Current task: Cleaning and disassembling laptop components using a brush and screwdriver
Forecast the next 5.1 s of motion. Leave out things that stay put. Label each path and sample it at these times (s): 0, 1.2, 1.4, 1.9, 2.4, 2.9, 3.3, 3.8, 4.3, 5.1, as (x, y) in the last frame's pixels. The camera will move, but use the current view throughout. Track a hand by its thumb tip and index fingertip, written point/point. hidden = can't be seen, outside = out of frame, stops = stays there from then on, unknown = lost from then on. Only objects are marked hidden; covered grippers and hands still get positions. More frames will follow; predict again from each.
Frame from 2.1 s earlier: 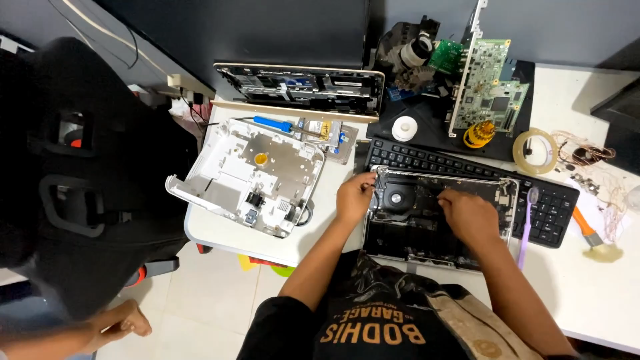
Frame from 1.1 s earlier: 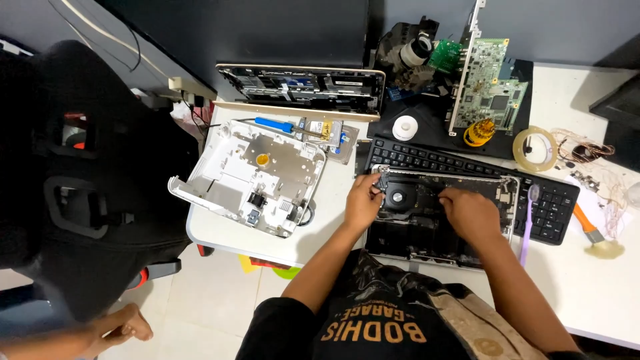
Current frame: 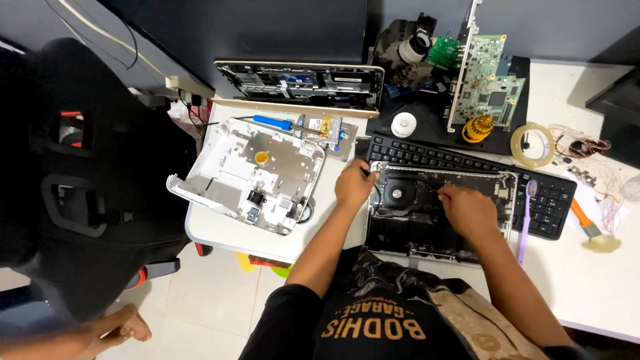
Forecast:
orange and black screwdriver: hidden (522, 222) (522, 225) (542, 219) (557, 203) (555, 189) (569, 199) (547, 220) (556, 232) (539, 233)
left hand: (376, 176)/(367, 170) (375, 209)/(366, 199) (376, 210)/(365, 200) (379, 208)/(367, 198) (381, 209)/(366, 201) (380, 208)/(365, 199) (380, 207)/(366, 198) (380, 208)/(365, 198) (380, 207)/(365, 199) (378, 211)/(362, 207)
right hand: (444, 199)/(440, 195) (530, 226)/(537, 218) (527, 229)/(539, 221) (537, 223)/(553, 212) (552, 205)/(571, 195) (546, 192)/(561, 180) (564, 202)/(582, 191) (544, 223)/(557, 208) (551, 227)/(566, 212) (553, 217)/(554, 205)

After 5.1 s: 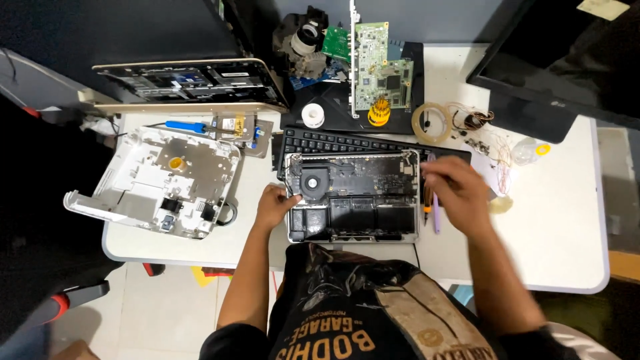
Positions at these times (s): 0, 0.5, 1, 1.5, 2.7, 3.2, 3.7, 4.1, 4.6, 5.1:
opened silver laptop with exposed fan and battery: (352, 197) (352, 194) (355, 195) (352, 183) stops
purple toothbrush: (435, 200) (435, 200) (449, 174) (383, 180) (384, 190) (398, 195) (415, 185) (405, 184) (381, 187) (386, 176)
left hand: (300, 198)/(287, 197) (300, 195)/(286, 195) (298, 186)/(288, 190) (292, 180)/(288, 185) stops
right hand: (426, 177)/(424, 165) (443, 157)/(439, 145) (449, 193)/(451, 181) (397, 202)/(390, 185) (399, 216)/(388, 197) (414, 221)/(404, 207) (428, 213)/(419, 196) (420, 214)/(408, 194) (401, 212)/(389, 198) (403, 202)/(393, 185)

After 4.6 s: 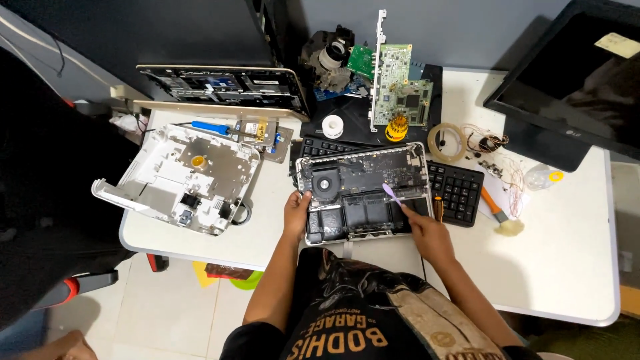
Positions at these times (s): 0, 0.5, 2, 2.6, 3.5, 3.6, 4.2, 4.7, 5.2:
purple toothbrush: (395, 199) (400, 189) (398, 190) (394, 190) (388, 170) (380, 165) (318, 177) (417, 168) (366, 185)
right hand: (413, 225)/(402, 211) (416, 216)/(407, 199) (409, 220)/(404, 201) (401, 222)/(397, 200) (402, 197)/(391, 180) (396, 190)/(387, 175) (338, 197)/(324, 183) (421, 196)/(418, 179) (380, 209)/(371, 193)

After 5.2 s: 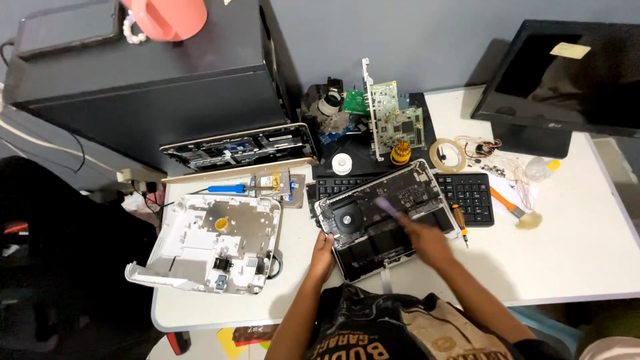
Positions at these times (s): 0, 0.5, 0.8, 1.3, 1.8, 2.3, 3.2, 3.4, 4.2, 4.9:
purple toothbrush: (391, 210) (364, 230) (410, 206) (371, 229) (439, 205) (374, 226) (333, 211) (338, 213) (412, 187) (361, 207)
right hand: (411, 230)/(398, 217) (386, 256)/(369, 235) (426, 232)/(417, 223) (395, 252)/(378, 233) (457, 233)/(444, 213) (399, 249)/(382, 230) (359, 235)/(343, 218) (363, 237)/(346, 219) (423, 217)/(416, 198) (383, 232)/(367, 211)

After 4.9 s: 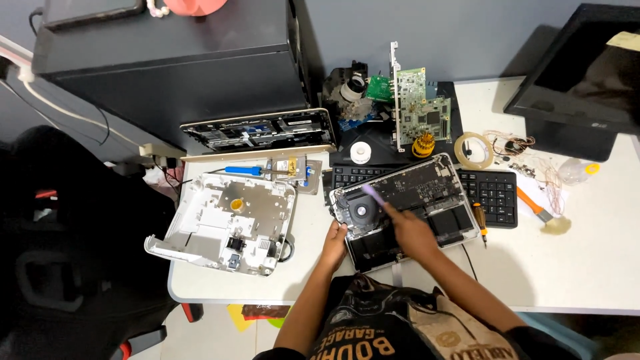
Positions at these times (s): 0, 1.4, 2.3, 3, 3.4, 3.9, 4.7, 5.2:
purple toothbrush: (377, 198) (479, 189) (464, 197) (471, 202) (478, 210) (399, 222) (446, 208) (449, 202)
right hand: (397, 226)/(383, 203) (480, 212)/(482, 191) (470, 225)/(467, 208) (480, 227)/(477, 204) (480, 232)/(482, 206) (423, 244)/(408, 229) (467, 237)/(455, 218) (464, 229)/(455, 210)

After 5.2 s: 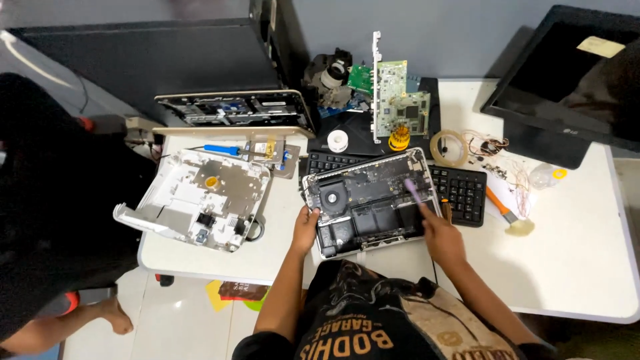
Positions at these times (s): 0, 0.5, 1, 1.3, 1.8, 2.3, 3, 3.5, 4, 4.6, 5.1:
purple toothbrush: (416, 196) (381, 197) (421, 188) (355, 199) (430, 183) (422, 159) (431, 191) (429, 178) (432, 174) (447, 239) (414, 247)
right hand: (427, 224)/(420, 204) (393, 223)/(387, 209) (425, 215)/(421, 197) (371, 225)/(361, 208) (440, 209)/(436, 189) (429, 185)/(425, 167) (441, 221)/(437, 200) (437, 205)/(434, 185) (446, 204)/(438, 183) (457, 276)/(456, 249) (433, 280)/(425, 254)

